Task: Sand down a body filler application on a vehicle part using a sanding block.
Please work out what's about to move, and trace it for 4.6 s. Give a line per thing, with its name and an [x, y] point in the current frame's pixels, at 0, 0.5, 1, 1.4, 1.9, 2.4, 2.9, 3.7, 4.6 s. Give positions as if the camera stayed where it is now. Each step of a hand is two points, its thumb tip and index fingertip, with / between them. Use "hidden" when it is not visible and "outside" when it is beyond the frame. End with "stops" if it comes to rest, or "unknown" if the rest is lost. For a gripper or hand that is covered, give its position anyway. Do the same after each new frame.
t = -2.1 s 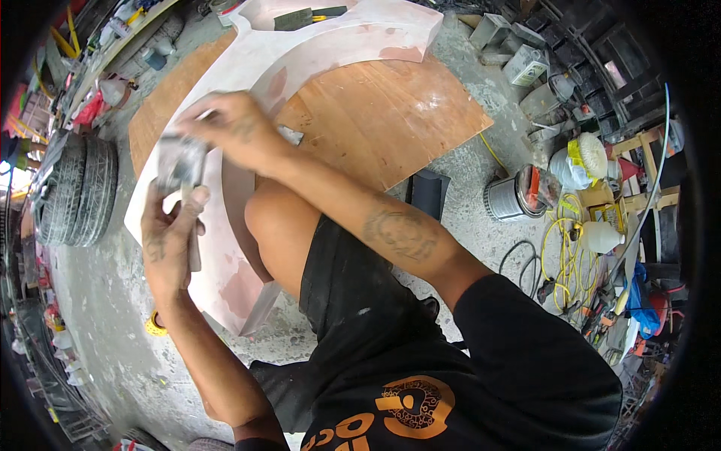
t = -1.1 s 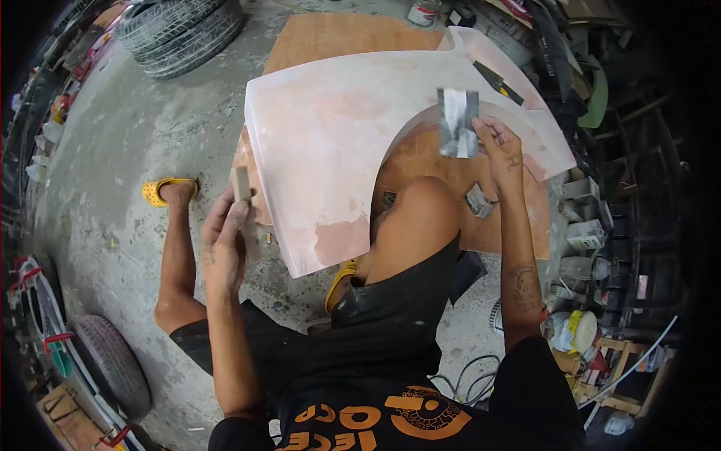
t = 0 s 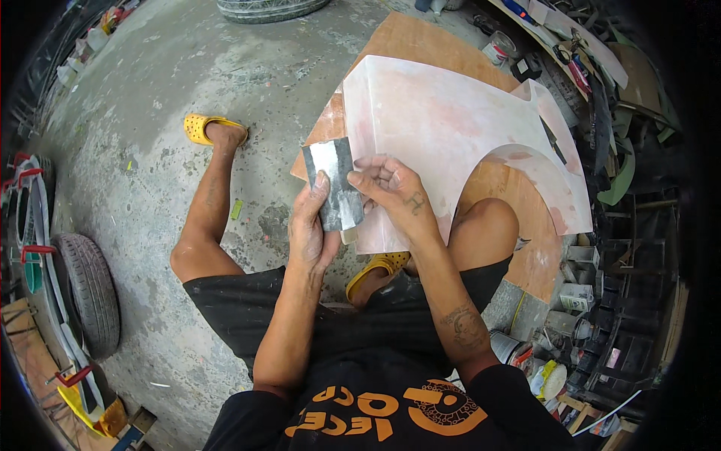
white and pink car fender: [445, 126] [435, 145] [439, 158] [440, 157] [447, 159] [443, 156] stops
gray sandpaper with white dust streak: [335, 184] [345, 151] [365, 153] [356, 146] [369, 156] [348, 128] [354, 138] [354, 159] [348, 139]
left hand: [316, 174]/[341, 164] [347, 153]/[344, 146] [366, 150]/[365, 138] [365, 147]/[358, 130] [368, 157]/[367, 138] [363, 141]/[360, 123] [358, 148]/[357, 126] [357, 160]/[356, 138] [357, 145]/[356, 126]
right hand: [352, 175]/[355, 168] [370, 65]/[388, 44] [366, 70]/[386, 51] [368, 66]/[390, 49] [374, 64]/[391, 49] [371, 63]/[388, 51] [370, 66]/[390, 49] [373, 65]/[393, 48] [365, 64]/[382, 53]

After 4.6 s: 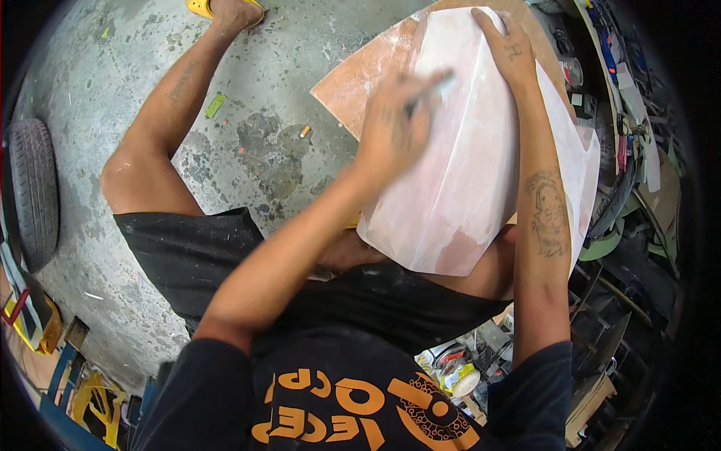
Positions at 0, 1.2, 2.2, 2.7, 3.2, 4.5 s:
gray sandpaper with white dust streak: [430, 92] [444, 111] [422, 65] [430, 152] [413, 117] [428, 167]
left hand: [428, 100]/[439, 77] [441, 110]/[457, 90] [433, 84]/[440, 61] [429, 141]/[442, 115] [419, 130]/[430, 105] [431, 138]/[448, 111]
right hand: [473, 12]/[490, 13] [482, 21]/[505, 19] [497, 27]/[492, 8] [498, 28]/[492, 7] [496, 20]/outside [501, 28]/[495, 6]

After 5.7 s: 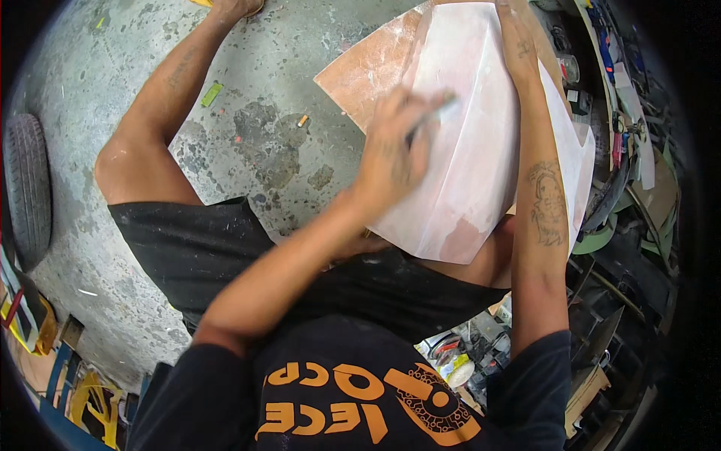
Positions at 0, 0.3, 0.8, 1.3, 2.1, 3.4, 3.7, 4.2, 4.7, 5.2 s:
white and pink car fender: [487, 135] [484, 133] [535, 166] [535, 166] [535, 166] [475, 133] stops
wooden sanding block: hidden [368, 124] [350, 177] [335, 140] [354, 102] [414, 121] [423, 123] [419, 114] stops
gray sandpaper with white dust streak: [431, 117] [371, 76] [368, 120] [386, 58] [350, 97] [421, 114] [429, 116] [427, 107] [427, 104] [429, 100]
left hand: [423, 114]/[445, 86] [366, 60]/[375, 45] [363, 122]/[370, 99] [329, 96]/[342, 63] [300, 71]/[350, 55] [425, 116]/[424, 89] [433, 116]/[430, 97] [418, 111]/[422, 88] [428, 118]/[424, 94] [427, 121]/[431, 97]
right hand: [496, 22]/outside [478, 9]/outside [398, 95]/[411, 77] [429, 69]/[424, 44] [380, 73]/[379, 68] [471, 6]/outside stops

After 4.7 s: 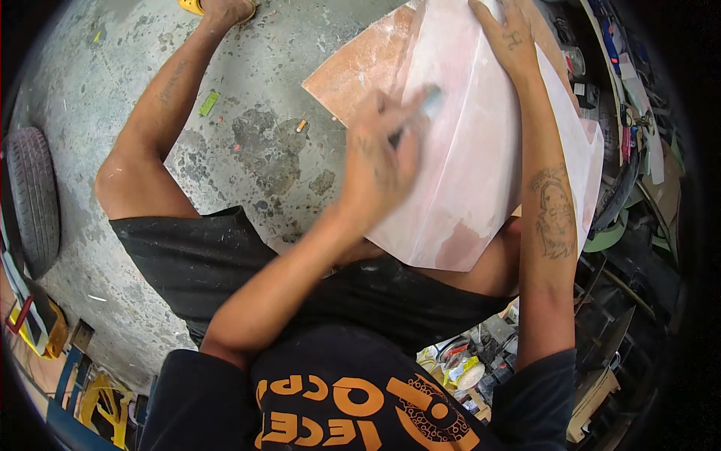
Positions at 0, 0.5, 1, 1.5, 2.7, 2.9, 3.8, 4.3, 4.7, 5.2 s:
white and pink car fender: [487, 138] [484, 139] [478, 134] [484, 137] [485, 142] [489, 144] [494, 152] [500, 150] [490, 144] [488, 148]
wooden sanding block: [415, 117] [416, 114] [402, 105] [412, 124] [364, 81] [379, 80] [386, 84] [441, 108] [422, 69] [421, 91]
gray sandpaper with white dust streak: [424, 107] [425, 103] [409, 96] [419, 117] [369, 71] [382, 73] [389, 76] [446, 102] [426, 64] [425, 86]
left hand: [425, 122]/[420, 97] [424, 126]/[427, 99] [421, 119]/[422, 95] [414, 112]/[413, 87] [376, 81]/[373, 76] [386, 78]/[383, 72] [391, 83]/[389, 75] [437, 106]/[439, 84] [431, 96]/[432, 75] [428, 105]/[429, 88]
right hand: [471, 8]/outside [470, 6]/outside [472, 8]/outside [474, 8]/outside [484, 8]/outside [483, 8]/outside [490, 13]/[506, 1] [482, 11]/[502, 1] stops

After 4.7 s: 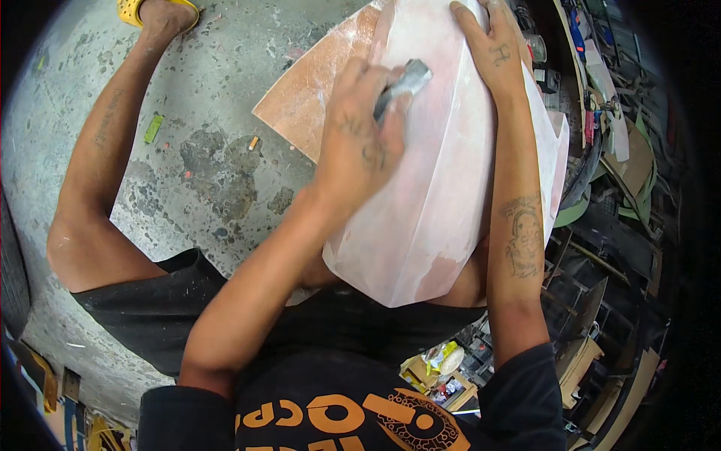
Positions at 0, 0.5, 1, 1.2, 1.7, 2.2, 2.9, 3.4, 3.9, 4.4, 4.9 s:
wooden sanding block: [400, 90] [399, 116] [406, 149] [418, 166] [422, 146] [412, 112] [426, 141] [411, 73] [400, 107] [405, 166] [389, 110]
gray sandpaper with white dust streak: [404, 85] [403, 109] [412, 142] [422, 161] [429, 139] [419, 105] [429, 137] [417, 67] [405, 100] [410, 161] [394, 102]
left hand: [409, 121]/[411, 97] [406, 132]/[407, 111] [407, 146]/[410, 126] [410, 159]/[415, 139] [419, 148]/[424, 125] [419, 128]/[425, 104] [427, 139]/[436, 106] [412, 107]/[421, 79] [398, 119]/[403, 93] [411, 146]/[410, 123] [393, 130]/[396, 102]

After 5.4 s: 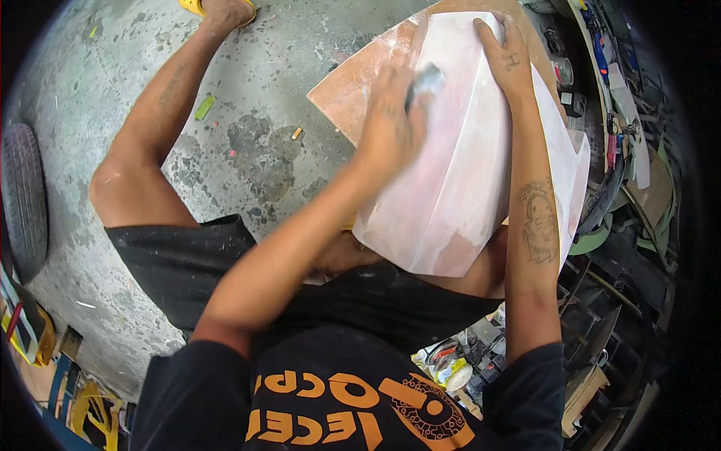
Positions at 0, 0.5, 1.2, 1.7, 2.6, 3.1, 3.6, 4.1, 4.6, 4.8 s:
wooden sanding block: [421, 88] [277, 137] [292, 131] [296, 129] [346, 187] [361, 192] [343, 159] [367, 180] [358, 200] [374, 135]
gray sandpaper with white dust streak: [425, 82] [279, 113] [296, 113] [300, 111] [352, 180] [366, 185] [345, 148] [372, 173] [358, 198] [379, 116]
left hand: [424, 103]/[424, 88] [285, 118]/[287, 119] [300, 116]/[300, 115] [303, 116]/[304, 114] [351, 192]/[349, 173] [367, 190]/[369, 177] [351, 167]/[346, 151] [373, 183]/[370, 170] [374, 193]/[373, 179] [378, 137]/[376, 122]
right hand: [479, 23]/[496, 13] [478, 55]/[473, 31] [417, 197]/[409, 150] [416, 180]/[404, 130] [486, 27]/[499, 8] [489, 24]/[512, 12] [490, 23]/[508, 10] [493, 22]/[515, 11] [493, 25]/[510, 12] [489, 20]/[509, 8]

